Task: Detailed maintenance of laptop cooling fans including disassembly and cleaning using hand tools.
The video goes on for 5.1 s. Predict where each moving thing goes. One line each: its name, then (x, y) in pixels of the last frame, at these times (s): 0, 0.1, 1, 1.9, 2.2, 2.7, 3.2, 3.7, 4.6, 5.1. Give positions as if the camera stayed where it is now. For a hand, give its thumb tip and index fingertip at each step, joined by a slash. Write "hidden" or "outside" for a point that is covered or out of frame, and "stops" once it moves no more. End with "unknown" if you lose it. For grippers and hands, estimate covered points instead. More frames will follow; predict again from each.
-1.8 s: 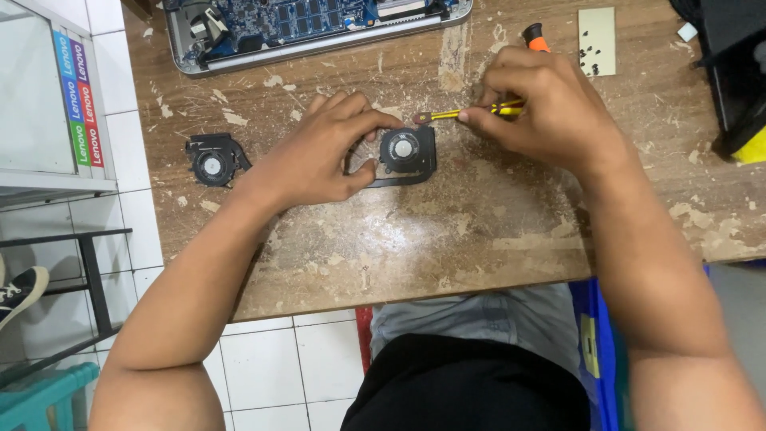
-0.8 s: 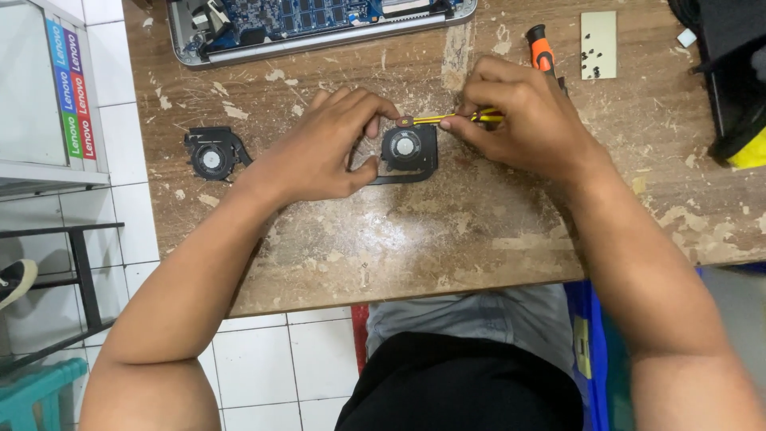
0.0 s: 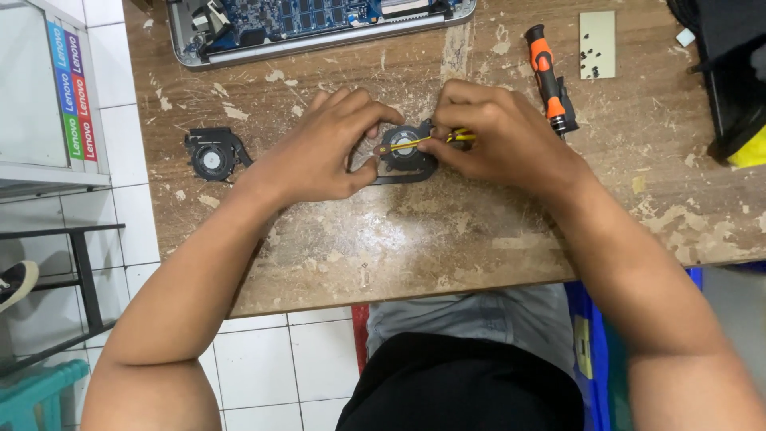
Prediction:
small yellow-handled brush: (426, 141) (432, 146) (464, 140) (459, 148) (445, 125) (439, 149) (472, 128) (479, 148) (485, 110) (478, 109)
right hand: (423, 150)/(445, 146) (429, 153)/(444, 149) (462, 144)/(484, 139) (458, 155)/(482, 153) (445, 130)/(468, 122) (439, 154)/(457, 152) (467, 133)/(488, 130) (483, 154)/(505, 149) (475, 112)/(508, 108) (469, 113)/(494, 111)

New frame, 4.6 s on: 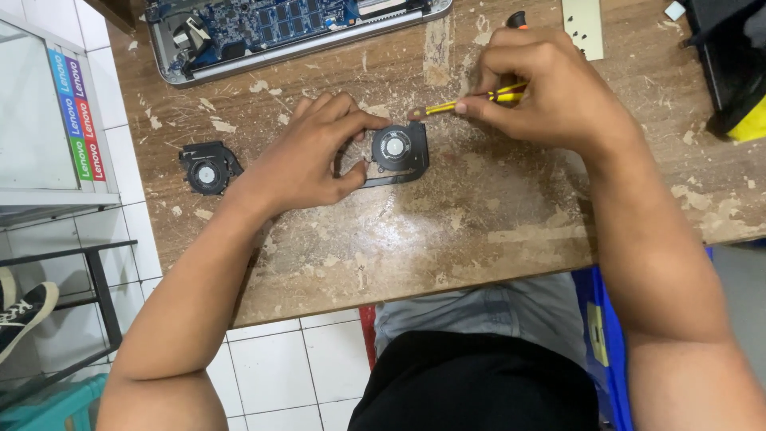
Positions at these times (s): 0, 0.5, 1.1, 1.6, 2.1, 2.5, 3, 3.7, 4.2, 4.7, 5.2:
small yellow-handled brush: (469, 104) (463, 103) (469, 156) (469, 145) (470, 126) (444, 145) (404, 163) (483, 105) (483, 90) (481, 90) (477, 93)
laptop dual cooling fan and heat pipe assembly: (394, 148) (394, 149) (395, 148) (393, 137) (394, 135) (395, 138) (394, 139) (396, 136) (395, 131) (401, 148) (408, 165)
left hand: (367, 173)/(387, 125) (368, 175)/(387, 125) (381, 180)/(388, 126) (378, 176)/(379, 115) (382, 170)/(384, 111) (379, 168)/(383, 115) (371, 132)/(386, 117) (389, 183)/(388, 113) (384, 164)/(386, 108) (376, 143)/(399, 128) (381, 138)/(401, 130)
right hand: (459, 107)/(492, 100) (454, 109)/(480, 105) (468, 164)/(500, 147) (468, 154)/(479, 145) (469, 131)/(491, 125) (440, 153)/(466, 147) (406, 166)/(416, 158) (481, 108)/(499, 95) (477, 92)/(503, 83) (474, 90)/(499, 82) (472, 96)/(496, 85)

